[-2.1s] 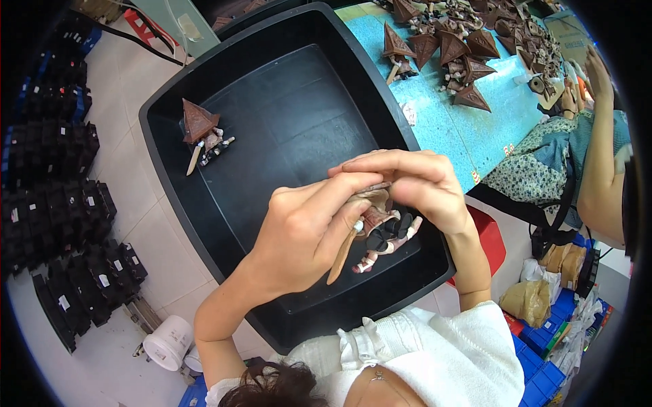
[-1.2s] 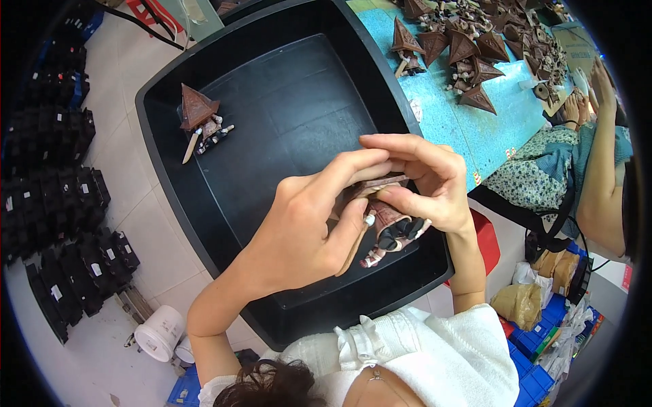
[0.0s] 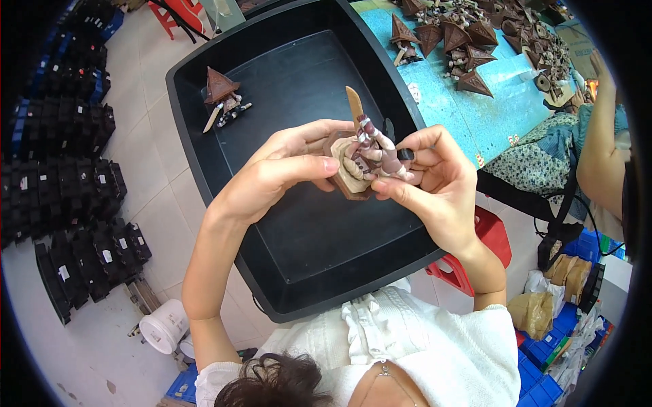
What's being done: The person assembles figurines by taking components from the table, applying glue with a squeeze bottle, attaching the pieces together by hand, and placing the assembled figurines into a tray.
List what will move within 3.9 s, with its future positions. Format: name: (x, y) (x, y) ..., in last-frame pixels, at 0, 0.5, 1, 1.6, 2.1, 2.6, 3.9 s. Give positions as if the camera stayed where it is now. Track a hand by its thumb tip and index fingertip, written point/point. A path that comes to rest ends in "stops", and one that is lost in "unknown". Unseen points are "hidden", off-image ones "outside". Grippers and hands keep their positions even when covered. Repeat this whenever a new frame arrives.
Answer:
figurine with brown pyramid helmet and sword: (365, 161) (258, 166) (252, 138) (239, 125) stops
figurine with brown pyramid helmet and sword: (403, 38) (403, 38) (403, 38) (409, 42) (407, 130) (386, 168) (406, 210)
left hand: (337, 161)/(354, 129) (256, 151)/(261, 132) (253, 131)/(269, 120) (339, 137)/(365, 102) (369, 59)/(417, 94) (351, 117)/(391, 138) (391, 159)/(424, 183)
right hand: (380, 182)/(397, 148) (372, 188)/(366, 161) (420, 158)/(428, 123) (404, 55)/(422, 41) (441, 165)/(438, 139) (397, 209)/(410, 174) (425, 187)/(421, 178)

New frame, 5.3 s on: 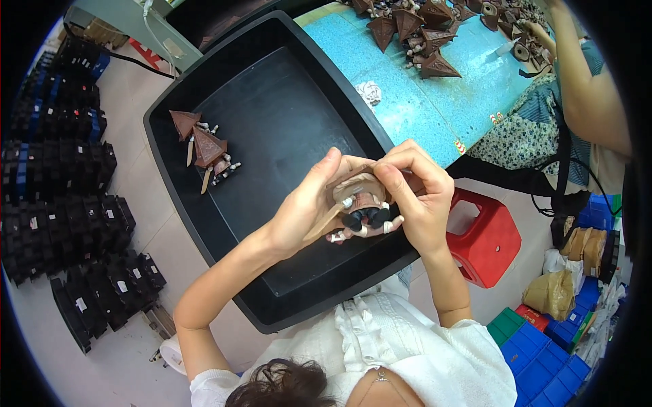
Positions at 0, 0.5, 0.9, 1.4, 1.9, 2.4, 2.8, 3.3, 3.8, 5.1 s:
figurine with brown pyramid helmet and sword: (361, 201) (337, 148) (339, 140) (337, 141) (325, 143) (417, 71) (460, 43) (467, 59) (463, 58) (467, 54)
left hand: (328, 138)/(384, 174) (315, 123)/(342, 132) (317, 128)/(343, 127) (311, 125)/(338, 123) (302, 130)/(330, 130) (387, 10)/(441, 56) (446, 8)/(470, 41) (465, 27)/(476, 57) (463, 27)/(472, 55) (453, 23)/(474, 47)
right hand: (377, 169)/(375, 164) (532, 339)/(553, 321) unknown

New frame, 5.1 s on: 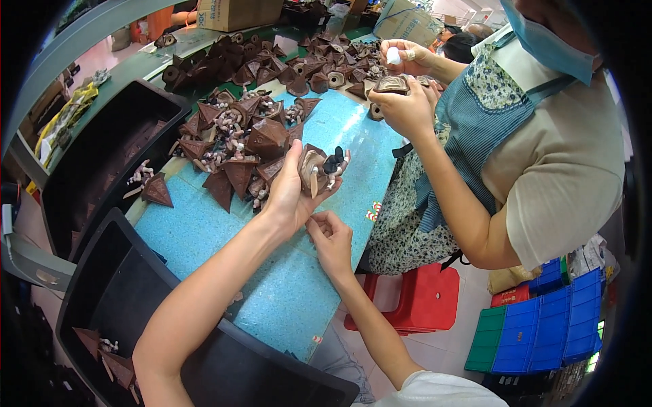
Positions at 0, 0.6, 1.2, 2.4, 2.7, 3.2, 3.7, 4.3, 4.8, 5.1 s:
figurine with brown pyramid helmet and sword: (320, 170) (326, 188) outside outside outside outside outside outside outside outside
left hand: (295, 138)/(326, 155) (323, 162)/(325, 170) (271, 397)/(257, 367) outside/(246, 403) outside/(250, 398) outside outside outside/(245, 406) (210, 391)/(236, 377) (206, 390)/(236, 374)
right hand: (306, 218)/(309, 223) (303, 217)/(304, 216) outside/(247, 406) outside/(231, 397) outside/(228, 394) outside/(238, 405) outside outside/(237, 402) (252, 389)/(234, 362) (121, 264)/(121, 197)

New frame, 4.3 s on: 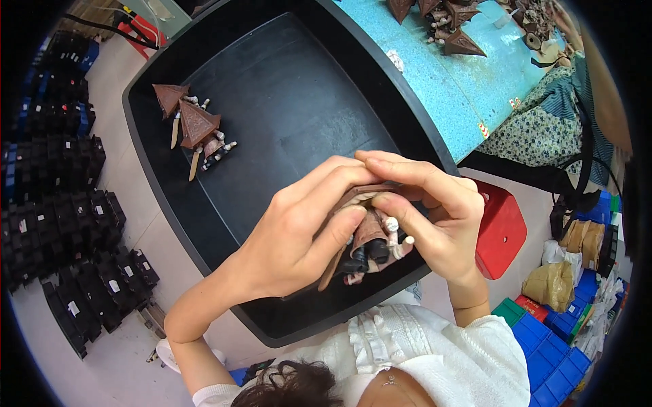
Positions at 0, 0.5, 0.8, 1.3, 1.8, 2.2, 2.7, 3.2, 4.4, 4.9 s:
figurine with brown pyramid helmet and sword: (367, 226) (336, 190) (344, 186) (332, 174) (319, 154) (324, 172) (335, 178) (341, 179) (358, 162) (343, 144)
white glue squeeze bottle: hidden hidden hidden hidden outside (457, 151) (449, 150) (446, 148) (373, 19) (359, 0)
left hand: (364, 211)/(372, 178) (328, 152)/(361, 154) (335, 139)/(370, 145) (328, 117)/(375, 134) (289, 105)/(349, 121) (303, 114)/(357, 138) (318, 121)/(367, 147) (320, 120)/(368, 146) (357, 142)/(367, 130) (338, 121)/(340, 106)
right hand: (380, 197)/(373, 163) (397, 155)/(404, 105) outside unknown

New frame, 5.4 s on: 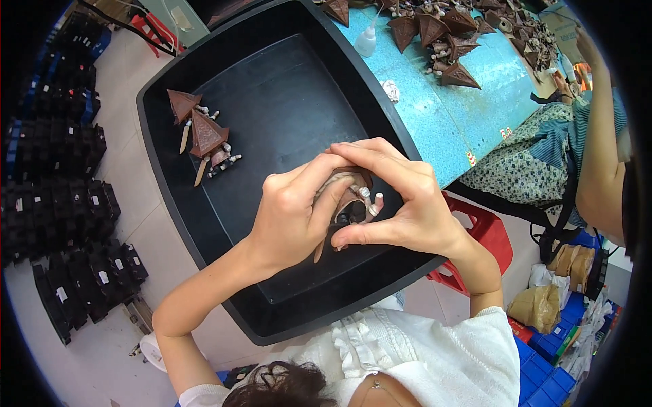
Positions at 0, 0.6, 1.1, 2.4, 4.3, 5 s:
figurine with brown pyramid helmet and sword: (350, 200) (355, 202) (358, 201) (358, 196) (350, 210) (329, 203)
left hand: (345, 183)/(353, 164) (354, 181)/(364, 162) (351, 175)/(361, 160) (345, 179)/(363, 155) unknown
right hand: (339, 244)/(340, 148) (386, 152)/(353, 131) (359, 174)/(347, 147) (360, 170)/(348, 143) (353, 178)/(345, 153) (339, 179)/(328, 156)

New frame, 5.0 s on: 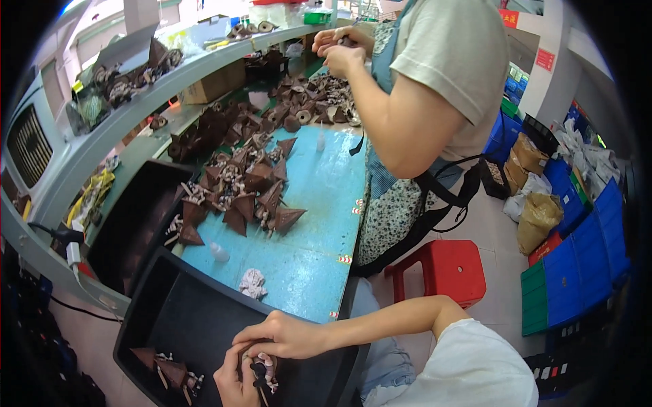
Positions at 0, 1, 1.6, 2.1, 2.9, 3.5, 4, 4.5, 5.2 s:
figurine with brown pyramid helmet and sword: (261, 368) (267, 363) (273, 360) (275, 363) (268, 361) (262, 362) (268, 365) (266, 363) (259, 367)
white glue squeeze bottle: (220, 253) (220, 253) (220, 253) (220, 253) (220, 253) (220, 247) (125, 161) hidden hidden
right hand: (254, 352)/(238, 343) (256, 346)/(240, 335) (260, 344)/(246, 334) (263, 347)/(248, 338) (267, 342)/(240, 334) (224, 244)/(224, 221) (116, 160)/(130, 142) (72, 131)/(85, 108) (228, 229)/(225, 214)

